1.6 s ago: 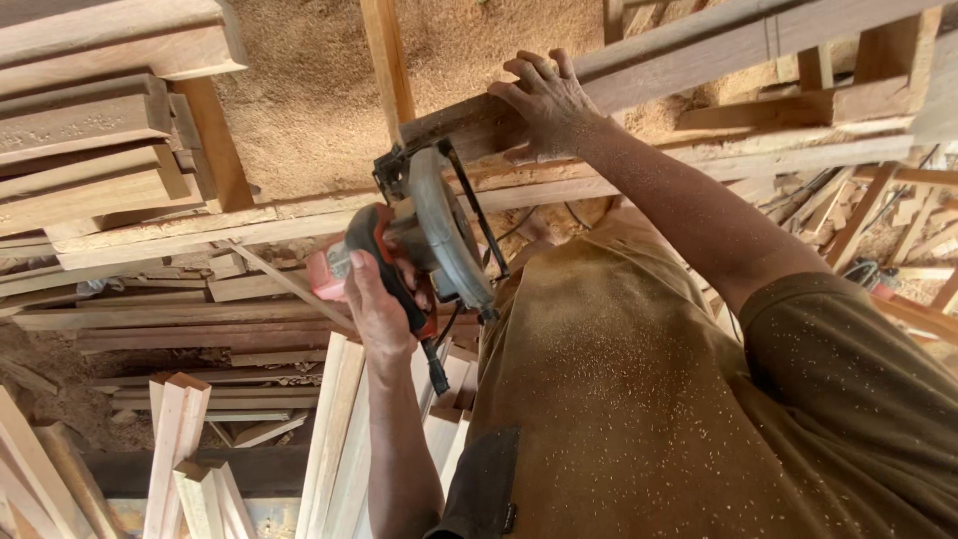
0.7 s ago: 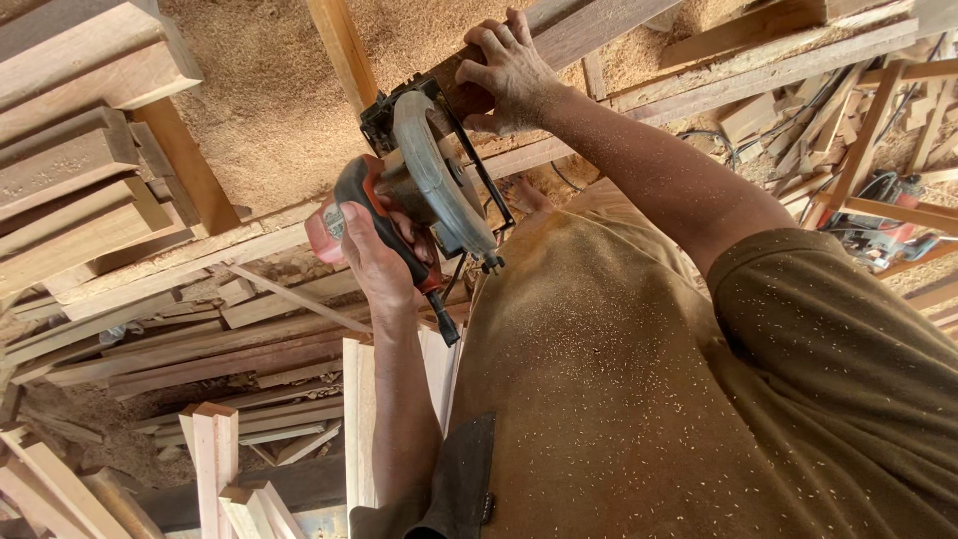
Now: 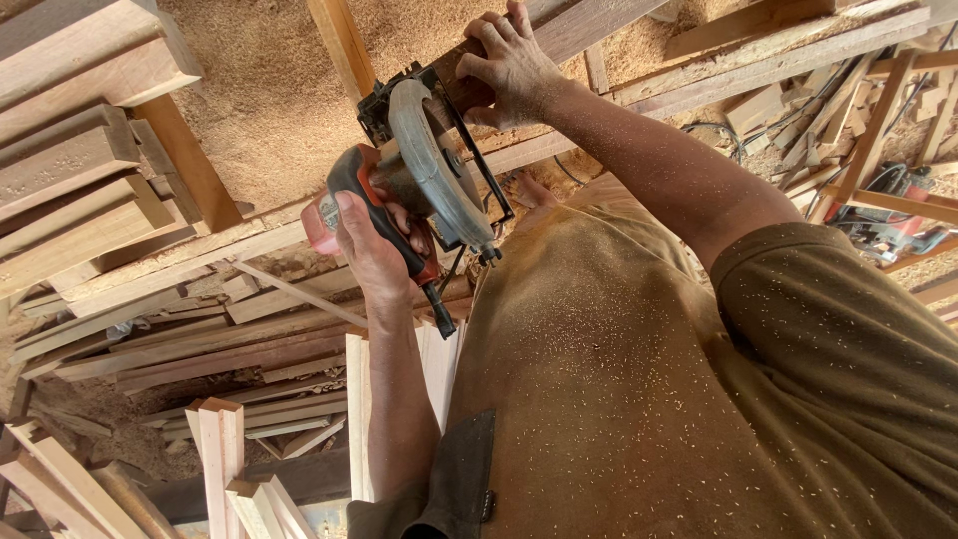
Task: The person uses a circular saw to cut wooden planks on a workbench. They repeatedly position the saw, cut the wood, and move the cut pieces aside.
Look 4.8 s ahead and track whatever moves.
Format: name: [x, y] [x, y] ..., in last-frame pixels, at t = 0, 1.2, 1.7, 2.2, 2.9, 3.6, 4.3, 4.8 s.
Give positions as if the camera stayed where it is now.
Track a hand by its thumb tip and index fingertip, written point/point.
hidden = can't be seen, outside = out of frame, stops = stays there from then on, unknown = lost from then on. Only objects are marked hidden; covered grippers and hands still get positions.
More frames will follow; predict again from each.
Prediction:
red and grey circular saw: [407, 177] [407, 170] [404, 165] [399, 158] [396, 151] [390, 140] [362, 145] [367, 231]
long grooved reddish-brown wooden plank: [576, 22] [580, 21] [580, 23] [580, 22] [584, 24] [593, 23] outside [629, 13]
left hand: [336, 197]/[381, 188] [336, 191]/[382, 178] [332, 185]/[376, 177] [323, 177]/[355, 144] [316, 172]/[353, 146] [306, 151]/[360, 152] [267, 158]/[324, 130] [292, 260]/[324, 214]
right hand: [472, 117]/[463, 72] [477, 117]/[470, 73] [477, 118]/[469, 75] [478, 119]/[471, 75] [478, 121]/[468, 77] [478, 123]/[472, 80] [515, 114]/[478, 35] [526, 128]/[491, 53]

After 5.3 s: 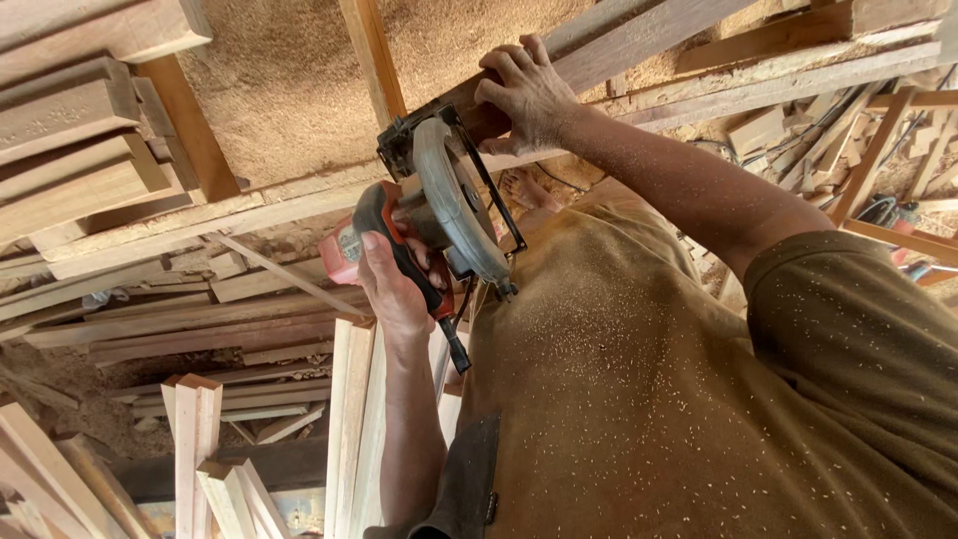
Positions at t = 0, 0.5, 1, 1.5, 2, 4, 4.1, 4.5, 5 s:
red and grey circular saw: [422, 213] [415, 201] [397, 177] [379, 138] [374, 211] hidden hidden [897, 178] outside
long grooved reddish-brown wooden plank: [614, 40] [615, 41] [625, 39] [633, 38] [674, 14] [917, 91] [857, 91] [671, 52] [660, 61]
left hand: [362, 236]/[391, 200] [354, 221]/[366, 181] [325, 190]/[369, 163] [290, 139]/[348, 135] [288, 238]/[324, 193] unknown
right hand: [488, 148]/[479, 96] [488, 151]/[482, 99] [485, 155]/[484, 105] [486, 155]/[486, 108] [643, 87]/outside outside outside [934, 59]/[936, 31] [894, 86]/[910, 39]

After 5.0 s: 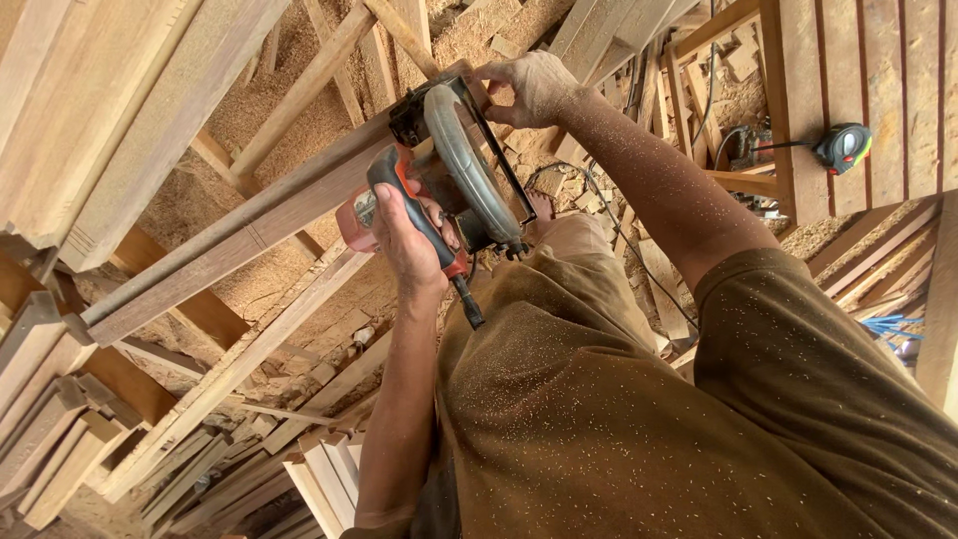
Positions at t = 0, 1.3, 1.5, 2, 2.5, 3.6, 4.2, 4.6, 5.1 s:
red and grey circular saw: [434, 183] [417, 177] [416, 176] [414, 171] [406, 165] [386, 117] [415, 192] [389, 154] [369, 98]
long grooved reddish-brown wooden plank: [269, 222] [254, 229] [255, 230] [254, 228] [247, 232] [246, 230] [257, 224] [244, 229] [239, 227]
left hand: [378, 192]/[417, 189] [351, 185]/[391, 191] [350, 185]/[392, 191] [347, 181]/[389, 187] [342, 171]/[386, 176] [315, 100]/[360, 120] [347, 192]/[387, 195] [324, 150]/[367, 161] [290, 72]/[337, 99]
right hand: [488, 113]/[472, 80] [477, 123]/[465, 97] [477, 123]/[463, 96] [479, 128]/[467, 98] [479, 132]/[470, 106] [476, 121]/[464, 94] [469, 124]/[461, 84] [469, 130]/[463, 86] [473, 122]/[466, 81]

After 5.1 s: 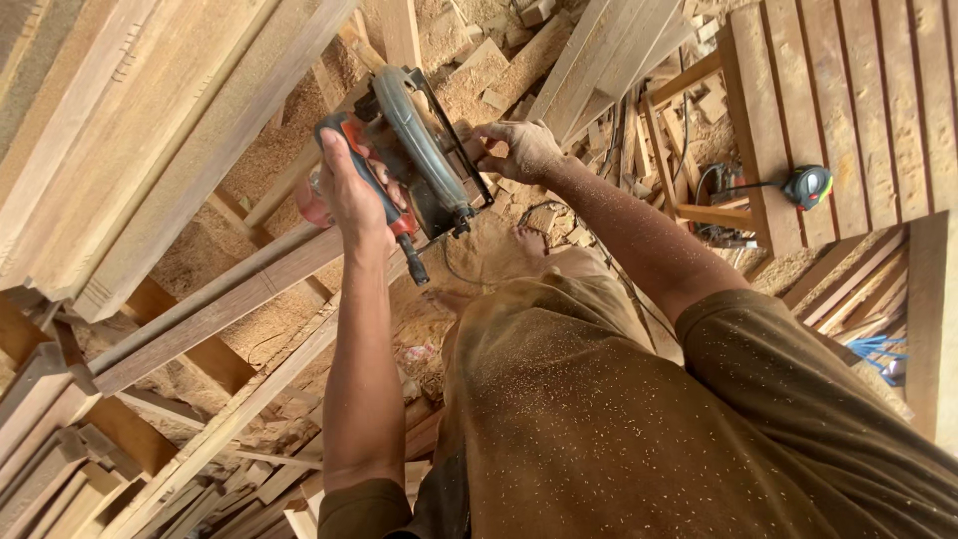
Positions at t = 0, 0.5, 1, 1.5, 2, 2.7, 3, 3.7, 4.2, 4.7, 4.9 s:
red and grey circular saw: [392, 154] [304, 296] [209, 479] [220, 525] [261, 509] [272, 510] [260, 490] [291, 308] [290, 274] [283, 261] [281, 258]
long grooved reddish-brown wooden plank: [257, 277] [267, 264] [257, 239] [255, 249] [307, 198] [379, 126] [352, 188] [368, 191] stops
left hand: [321, 134]/[361, 156] [233, 334]/[280, 295] [172, 535]/[186, 493] outside/[196, 538] outside outside/[242, 531] outside/[232, 506] [241, 334]/[277, 303] [236, 291]/[281, 282] [227, 277]/[273, 274] [226, 275]/[270, 271]
right hand: [482, 170]/[475, 133] [484, 145]/[477, 117] [233, 240]/[235, 213] [206, 264]/[252, 249] unknown

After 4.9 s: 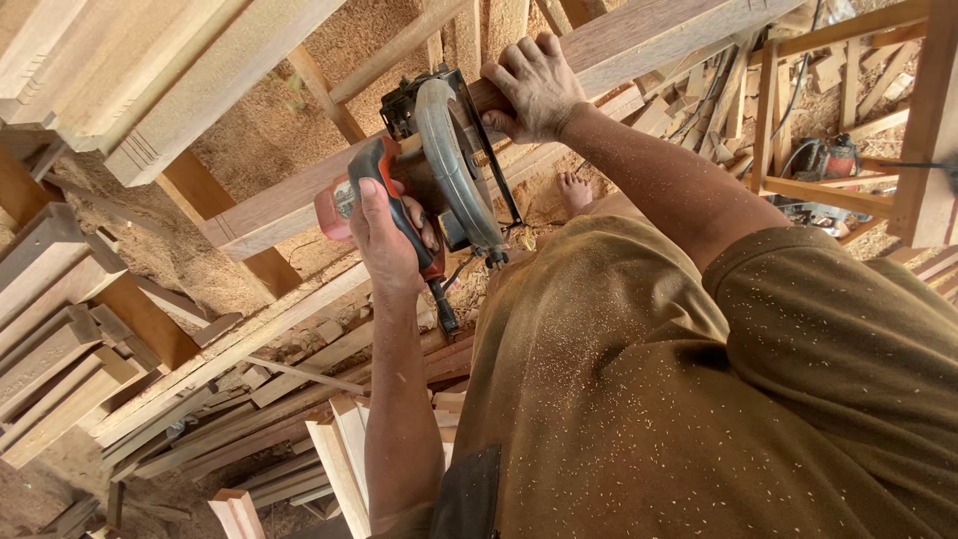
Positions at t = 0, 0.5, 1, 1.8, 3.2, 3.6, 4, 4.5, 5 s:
red and grey circular saw: [421, 174] [417, 167] [414, 160] [408, 142] [394, 112] [412, 178] [391, 147] [364, 102] [338, 250]
long grooved reddish-brown wooden plank: [484, 100] [481, 101] [484, 99] [485, 94] [489, 94] [479, 99] [479, 105] [482, 99] [476, 24]
left hand: [360, 183]/[399, 187] [358, 175]/[396, 180] [356, 167]/[394, 175] [343, 149]/[383, 157] [316, 101]/[362, 119] [352, 189]/[392, 192] [326, 149]/[369, 160] [291, 79]/[341, 103] [268, 257]/[311, 241]
right hand: [486, 119]/[486, 69] [486, 120]/[485, 67] [486, 118]/[484, 67] [487, 118]/[483, 64] [492, 114]/[488, 65] [483, 125]/[488, 73] [478, 129]/[484, 74] [481, 121]/[482, 66] [477, 44]/outside

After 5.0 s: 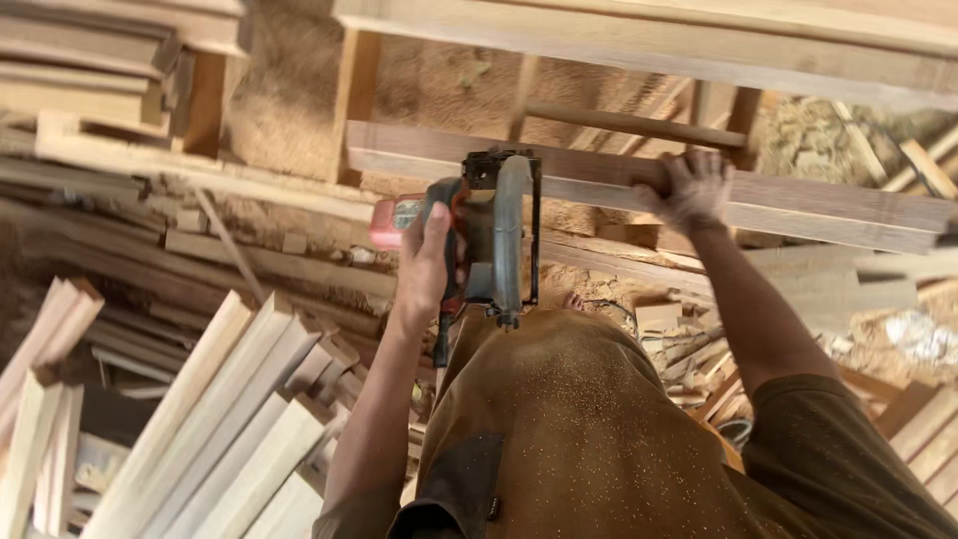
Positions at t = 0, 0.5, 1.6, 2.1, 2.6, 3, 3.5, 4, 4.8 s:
red and grey circular saw: [476, 240] [301, 250] [319, 232] [323, 224] [322, 217] [319, 212] [323, 202] [321, 188] [324, 161]
long grooved reddish-brown wooden plank: [644, 183] [611, 173] [571, 200] [531, 201] [529, 199] [531, 199] [533, 199] [534, 200] [548, 199]
left hand: [436, 202]/[459, 215] [258, 236]/[297, 236] [276, 225]/[315, 220] [272, 209]/[315, 207] [273, 204]/[310, 213] [271, 200]/[310, 206] [273, 189]/[311, 203] [271, 171]/[315, 174] [272, 139]/[308, 161]
right hand: [633, 193]/[661, 160] [483, 202]/[496, 141] [420, 208]/[441, 179] stops

